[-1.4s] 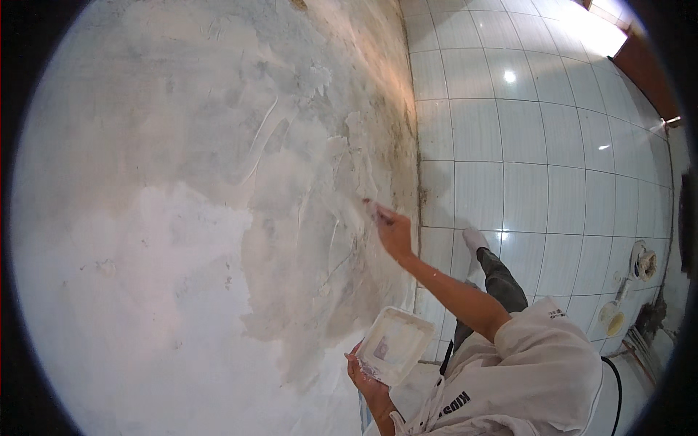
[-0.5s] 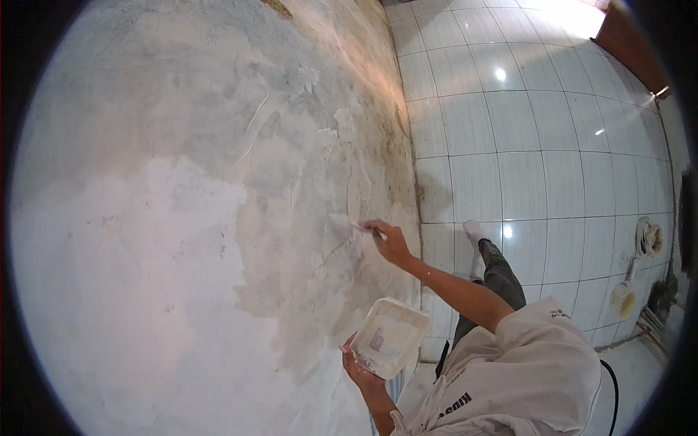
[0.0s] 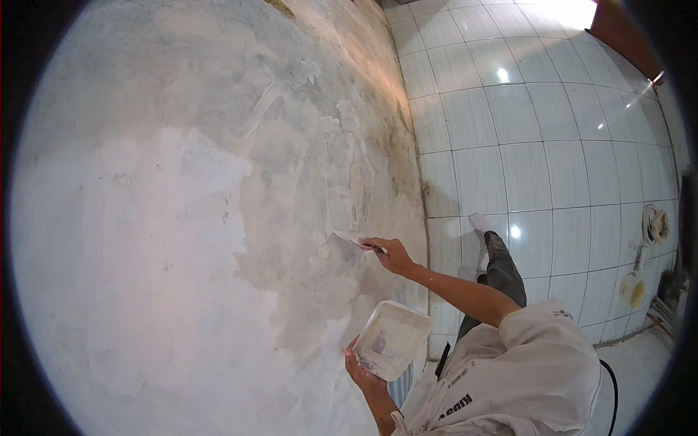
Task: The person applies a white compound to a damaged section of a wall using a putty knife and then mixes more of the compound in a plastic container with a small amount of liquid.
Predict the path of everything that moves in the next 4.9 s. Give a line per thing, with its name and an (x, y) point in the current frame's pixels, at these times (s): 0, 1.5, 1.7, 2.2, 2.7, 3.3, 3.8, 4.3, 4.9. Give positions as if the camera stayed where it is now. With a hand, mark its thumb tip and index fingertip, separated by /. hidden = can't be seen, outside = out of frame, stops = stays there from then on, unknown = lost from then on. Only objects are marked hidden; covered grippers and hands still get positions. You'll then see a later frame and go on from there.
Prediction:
white rectangular plastic tray: (392, 340) (398, 346) (397, 344) (400, 315) (413, 304) (409, 299) (407, 307) (406, 306) (410, 296)
red plastic putty knife: (353, 240) (390, 211) (398, 210) (394, 173) (379, 223) (379, 221) (369, 212) (391, 237) (375, 213)
left hand: (342, 351)/(359, 337) (350, 355)/(366, 342) (350, 354)/(366, 341) (354, 323)/(372, 311) (370, 309)/(382, 306) (376, 311)/(388, 299) (371, 324)/(379, 308) (370, 324)/(378, 308) (375, 313)/(386, 302)
right hand: (377, 250)/(364, 239) (394, 223)/(392, 208) (398, 215)/(398, 204) (401, 180)/(397, 172) (399, 230)/(388, 221) (393, 229)/(384, 220) (386, 224)/(379, 214) (396, 244)/(389, 234) (392, 222)/(381, 212)

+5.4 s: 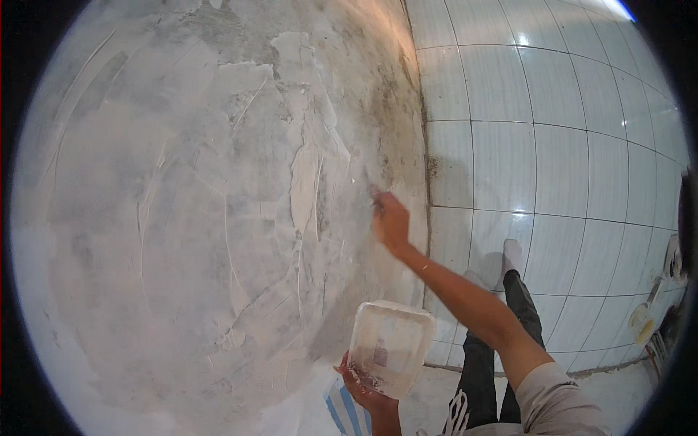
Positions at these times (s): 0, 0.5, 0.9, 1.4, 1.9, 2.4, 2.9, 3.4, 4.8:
white rectangular plastic tray: (389, 348) (396, 339) (392, 328) (394, 324) (399, 316) (396, 307) (404, 316) (401, 338) (390, 356)
red plastic putty knife: (372, 189) (398, 185) (369, 245) (368, 244) (385, 226) (370, 234) (396, 207) (379, 208) (351, 278)
left hand: (336, 369)/(355, 347) (341, 363)/(356, 341) (342, 352)/(358, 330) (344, 339)/(361, 322) (346, 330)/(365, 313) (353, 324)/(369, 307) (362, 330)/(380, 309) (357, 354)/(377, 335) (341, 369)/(360, 349)
right hand: (380, 204)/(377, 188) (400, 197)/(397, 181) (392, 257)/(379, 242) (380, 264)/(371, 246) (390, 238)/(388, 233) (380, 248)/(375, 237) (402, 221)/(399, 205) (390, 234)/(386, 215) (366, 300)/(354, 280)

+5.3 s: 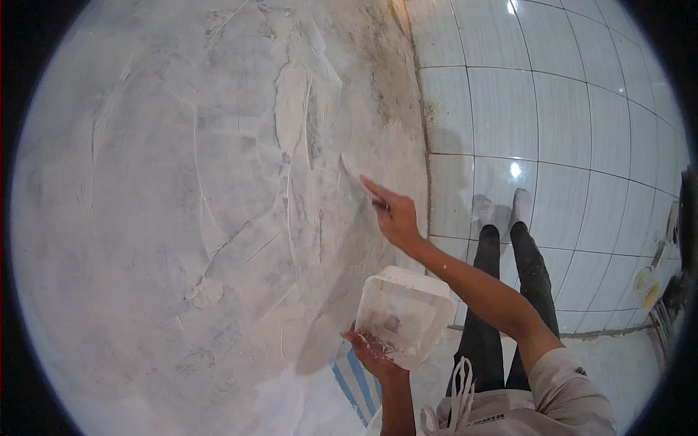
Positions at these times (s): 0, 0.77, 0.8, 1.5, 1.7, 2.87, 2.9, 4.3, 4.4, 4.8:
white rectangular plastic tray: (404, 317) (406, 316) (408, 315) (412, 332) (413, 342) hidden hidden hidden hidden hidden
red plastic putty knife: (361, 181) (362, 237) (379, 227) (361, 198) (356, 260) hidden hidden hidden hidden hidden
left hand: (343, 338)/(360, 312) (349, 335)/(367, 311) (351, 335)/(367, 311) (350, 351)/(372, 329) (355, 364)/(373, 335) unknown
right hand: (381, 203)/(365, 179) (385, 246)/(369, 227) (388, 242)/(375, 222) (371, 220)/(366, 194) (369, 277)/(357, 256) unknown

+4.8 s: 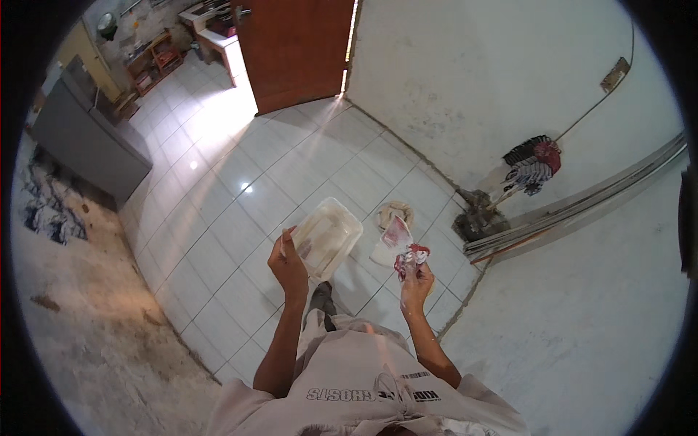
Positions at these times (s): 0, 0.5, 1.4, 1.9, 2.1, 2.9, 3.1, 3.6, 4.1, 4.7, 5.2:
white rectangular plastic tray: (325, 239) (362, 194) (430, 178) (432, 166) (436, 179) (426, 168) (441, 190) (438, 201) (436, 169) (433, 194) (418, 182)
red plastic putty knife: (398, 247) (374, 228) (431, 216) (452, 248) (472, 225) (452, 230) (443, 229) (435, 241) (449, 254) (432, 239) (459, 223)
left hand: (284, 234)/(295, 231) (322, 176)/(336, 181) (400, 157)/(407, 162) (399, 142)/(406, 148) (409, 154)/(414, 162) (396, 143)/(401, 150) (413, 166)/(418, 173) (409, 173)/(416, 182) (401, 144)/(408, 149) (412, 172)/(412, 178) (394, 157)/(395, 164)
right hand: (407, 261)/(403, 258) (378, 238)/(370, 230) (434, 226)/(439, 220) (451, 257)/(456, 252) (467, 239)/(469, 230) (458, 245)/(460, 235) (450, 238)/(452, 231) (440, 248)/(444, 245) (455, 261)/(457, 258) (438, 245)/(442, 241) (450, 248)/(458, 233)

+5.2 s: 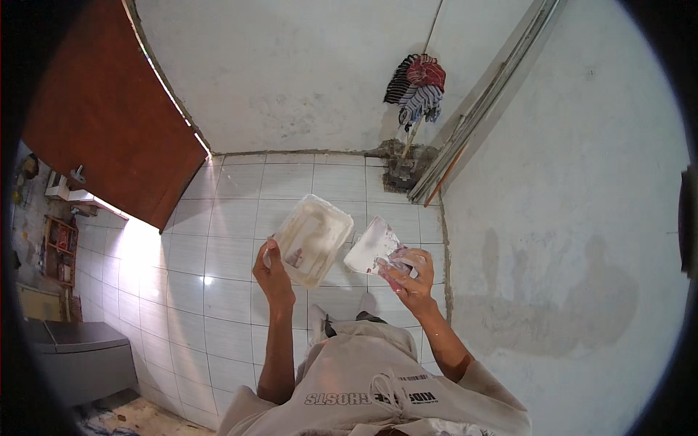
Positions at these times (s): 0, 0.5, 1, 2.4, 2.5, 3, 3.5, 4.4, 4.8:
white rectangular plastic tray: (312, 240) (315, 240) (328, 235) (286, 238) (285, 240) (280, 240) (260, 213) (346, 156) (322, 136)
red plastic putty knife: (378, 252) (369, 261) (370, 262) (357, 262) (352, 262) (341, 268) (343, 262) (369, 207) (382, 223)
left hand: (272, 241)/(280, 238) (275, 241)/(283, 235) (286, 244)/(292, 234) (242, 248)/(253, 238) (242, 250)/(253, 239) (234, 255)/(244, 241) (218, 227)/(232, 220) (308, 144)/(316, 146) (289, 127)/(296, 132)
right hand: (387, 279)/(383, 266) (381, 289)/(368, 279) (386, 261)/(383, 257) (366, 282)/(366, 279) (362, 284)/(362, 282) (355, 267)/(352, 262) (351, 259)/(350, 257) (374, 198)/(376, 201) (390, 223)/(387, 223)

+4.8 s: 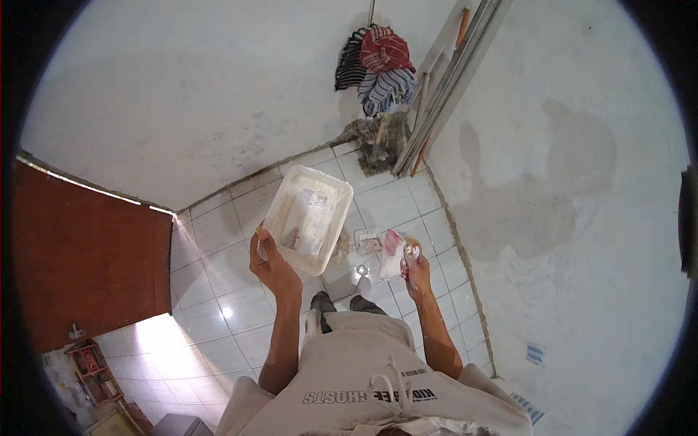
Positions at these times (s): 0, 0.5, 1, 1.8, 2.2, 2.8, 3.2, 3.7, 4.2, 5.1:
white rectangular plastic tray: (308, 219) (339, 231) (316, 233) (349, 274) (369, 277) (348, 295) (342, 335) (321, 352) (317, 342) (324, 330)
red plastic putty knife: (398, 255) (372, 271) (407, 261) (415, 283) (401, 285) (431, 313) (424, 327) (375, 328) (360, 333) (353, 343)
left hand: (264, 233)/(272, 223) (293, 237)/(299, 228) (273, 247)/(281, 238) (308, 294)/(312, 278) (325, 292)/(330, 278) (302, 310)/(310, 295) (301, 341)/(303, 324) (302, 352)/(305, 346) (293, 339)/(296, 332) (287, 332)/(294, 319)
right hand: (406, 252)/(403, 252) (384, 255)/(378, 254) (420, 257)/(415, 254) (424, 291)/(428, 280) (410, 288)/(411, 281) (426, 305)/(421, 314) (435, 328)/(445, 309) (383, 324)/(383, 304) (368, 329)/(368, 307) (370, 360)/(358, 361)

